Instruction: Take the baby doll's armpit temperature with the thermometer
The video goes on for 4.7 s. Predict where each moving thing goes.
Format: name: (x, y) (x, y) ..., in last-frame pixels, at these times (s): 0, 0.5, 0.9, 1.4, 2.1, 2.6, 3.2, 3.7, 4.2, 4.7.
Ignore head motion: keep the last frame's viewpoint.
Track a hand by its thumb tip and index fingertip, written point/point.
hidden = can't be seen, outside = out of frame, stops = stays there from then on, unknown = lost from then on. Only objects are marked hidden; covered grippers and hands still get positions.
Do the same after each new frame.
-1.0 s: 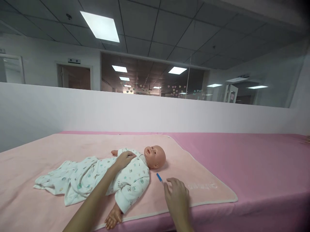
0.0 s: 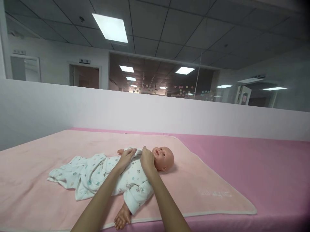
left hand: (137, 148)/(135, 156) (130, 150)/(132, 146) (131, 150)/(133, 151) (130, 156)/(130, 152) stops
right hand: (147, 153)/(144, 153) (146, 156)/(142, 156) (144, 156)/(141, 157) (149, 157)/(144, 157) (169, 148)/(168, 152) (168, 151)/(165, 149) stops

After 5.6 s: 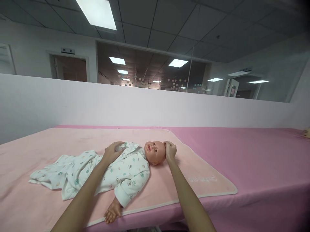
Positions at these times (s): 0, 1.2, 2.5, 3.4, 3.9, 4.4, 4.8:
thermometer with blue end: hidden (141, 142) (132, 147) (131, 149) stops
left hand: (124, 148)/(124, 144) (129, 150)/(131, 147) (119, 145)/(119, 147) (119, 145)/(118, 148) stops
right hand: (164, 141)/(160, 143) (150, 144)/(149, 142) (143, 150)/(143, 146) stops

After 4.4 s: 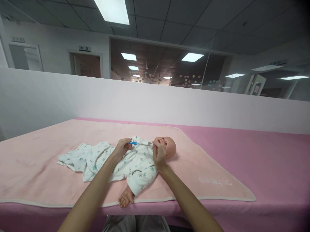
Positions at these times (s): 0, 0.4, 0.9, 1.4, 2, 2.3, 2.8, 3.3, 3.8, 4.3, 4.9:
thermometer with blue end: (142, 144) (143, 144) (143, 144) (143, 145) (144, 144) (146, 143) (188, 178) (183, 175) stops
left hand: (132, 139)/(130, 143) (132, 139)/(130, 143) (132, 140)/(130, 144) (132, 140)/(130, 145) (133, 139)/(130, 144) (133, 139)/(133, 144) (143, 151)/(144, 144) (148, 149)/(145, 151) (145, 149)/(147, 149) (145, 149)/(148, 147) (145, 147)/(147, 146)
right hand: (154, 146)/(152, 143) (155, 146)/(152, 143) (155, 146)/(152, 143) (155, 146)/(152, 143) (155, 146)/(153, 142) (160, 144)/(157, 140) (199, 183)/(198, 181) (151, 148)/(148, 148) (148, 149)/(145, 148) (150, 149)/(145, 144) (149, 149)/(144, 147)

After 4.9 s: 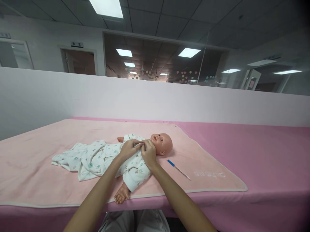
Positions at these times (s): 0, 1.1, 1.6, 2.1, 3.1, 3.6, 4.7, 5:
left hand: (141, 144)/(144, 143) (141, 144)/(144, 143) (140, 144)/(143, 142) (140, 144)/(143, 144) (132, 137)/(132, 137) (134, 146)/(135, 146) (130, 150)/(132, 142) (130, 150)/(132, 143)
right hand: (145, 146)/(140, 144) (144, 146)/(139, 145) (144, 146)/(140, 143) (146, 146)/(142, 146) (145, 147)/(142, 148) (137, 148)/(137, 148) stops

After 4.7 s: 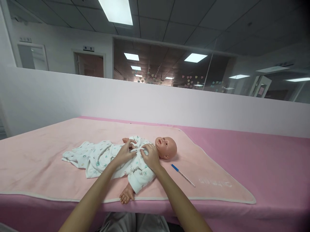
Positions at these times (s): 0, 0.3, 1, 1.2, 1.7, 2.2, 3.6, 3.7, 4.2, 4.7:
left hand: (135, 152)/(137, 144) (135, 152)/(137, 145) (137, 150)/(137, 150) (136, 149)/(138, 150) (136, 155)/(138, 151) (125, 157)/(128, 153) stops
right hand: (142, 150)/(141, 149) (142, 149)/(142, 149) (142, 149)/(142, 149) (141, 150)/(142, 149) (141, 151)/(141, 148) (128, 154)/(128, 153) (131, 151)/(131, 153) stops

